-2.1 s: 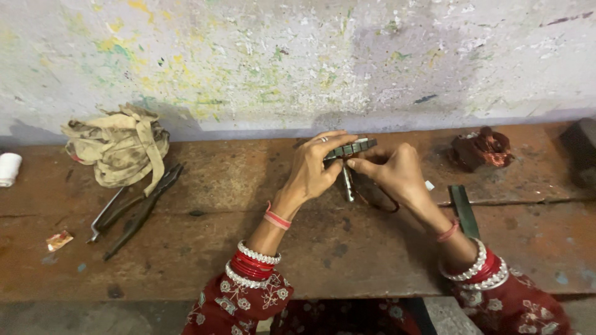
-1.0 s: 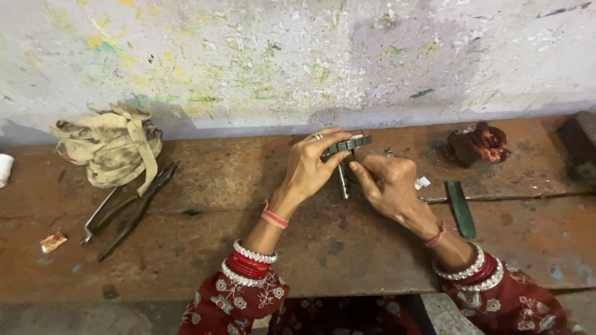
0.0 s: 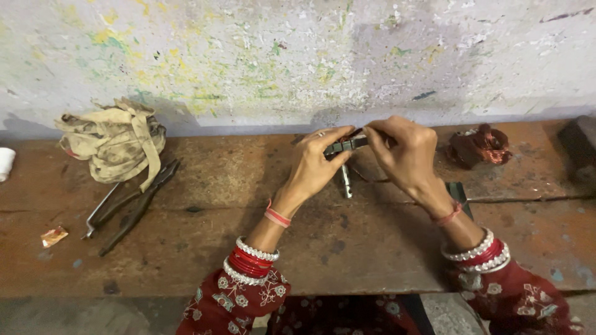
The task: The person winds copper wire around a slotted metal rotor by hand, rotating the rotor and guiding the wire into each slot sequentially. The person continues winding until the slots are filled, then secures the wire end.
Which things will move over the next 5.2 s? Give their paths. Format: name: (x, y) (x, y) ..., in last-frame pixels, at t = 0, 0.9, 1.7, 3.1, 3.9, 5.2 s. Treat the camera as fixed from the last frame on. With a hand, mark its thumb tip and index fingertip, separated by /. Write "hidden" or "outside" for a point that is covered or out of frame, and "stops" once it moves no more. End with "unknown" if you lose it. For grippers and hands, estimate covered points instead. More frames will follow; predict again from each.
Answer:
loop of copper wire: (367, 154) (361, 152) (364, 149) (372, 143) (364, 154) (354, 158)
left hand: (350, 154)/(351, 126) (337, 135)/(341, 135) (339, 164)/(341, 130) (343, 146)/(343, 126) (344, 148)/(342, 129) (345, 148)/(347, 128)
right hand: (369, 128)/(370, 124) (349, 117)/(351, 112) (355, 159)/(352, 120) (366, 142)/(362, 108) (362, 122)/(360, 124) (362, 165)/(363, 161)

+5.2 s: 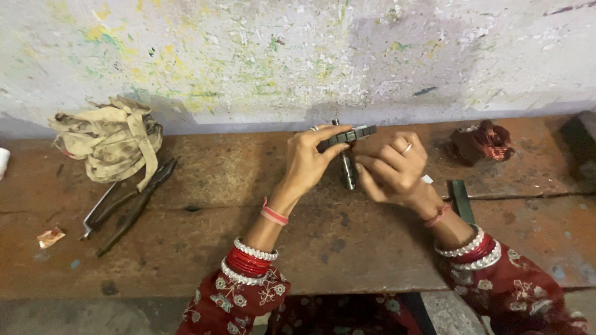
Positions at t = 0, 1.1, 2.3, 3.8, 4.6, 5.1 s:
loop of copper wire: (355, 156) (361, 159) (361, 153) (363, 156) (357, 160) (363, 177)
right hand: (362, 163)/(364, 159) (375, 176)/(392, 184) (356, 157)/(361, 164) (356, 154)/(357, 142) (370, 163)/(364, 181) (380, 189)/(386, 199)

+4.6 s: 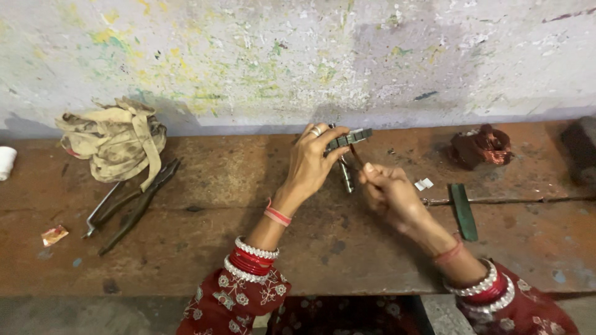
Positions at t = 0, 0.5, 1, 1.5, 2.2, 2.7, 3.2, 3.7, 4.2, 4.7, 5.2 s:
loop of copper wire: (358, 162) (363, 178) (363, 182) (371, 190) (357, 188) (363, 198) (362, 196) (365, 192) (372, 174) (377, 182) (366, 178)
left hand: (346, 150)/(345, 130) (346, 150)/(347, 130) (348, 146)/(345, 131) (344, 151)/(345, 131) (339, 149)/(342, 131) (341, 148)/(343, 125) (341, 149)/(342, 126) (340, 149)/(342, 129) (344, 147)/(343, 128) (342, 147)/(339, 124) (337, 135)/(339, 129)
right hand: (370, 165)/(364, 183) (380, 191)/(386, 200) (384, 201)/(373, 201) (393, 168)/(390, 155) (350, 164)/(364, 173) (350, 158)/(356, 152) (353, 155)/(353, 148) (358, 143)/(359, 137) (359, 151)/(363, 145) (361, 128)/(362, 126) (343, 121)/(341, 121)

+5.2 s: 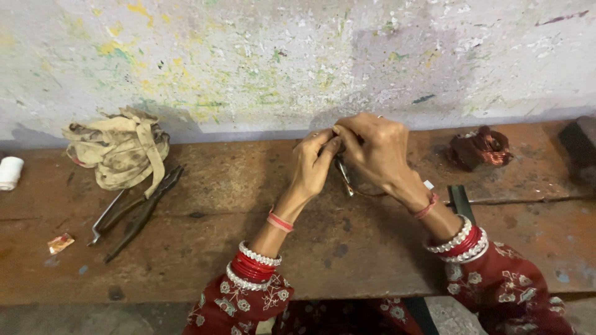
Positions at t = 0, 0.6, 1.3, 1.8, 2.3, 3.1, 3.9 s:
loop of copper wire: (365, 181) (363, 168) (364, 181) (370, 182) (350, 163) (359, 174) (363, 165)
left hand: (336, 140)/(338, 134) (342, 149)/(341, 127) (348, 148)/(346, 131) (344, 152)/(344, 134) stops
right hand: (341, 126)/(339, 127) (355, 125)/(355, 120) (352, 136)/(349, 133) (347, 142)/(362, 144) (356, 172)/(362, 173) (361, 197)/(375, 197) (353, 166)/(359, 167)

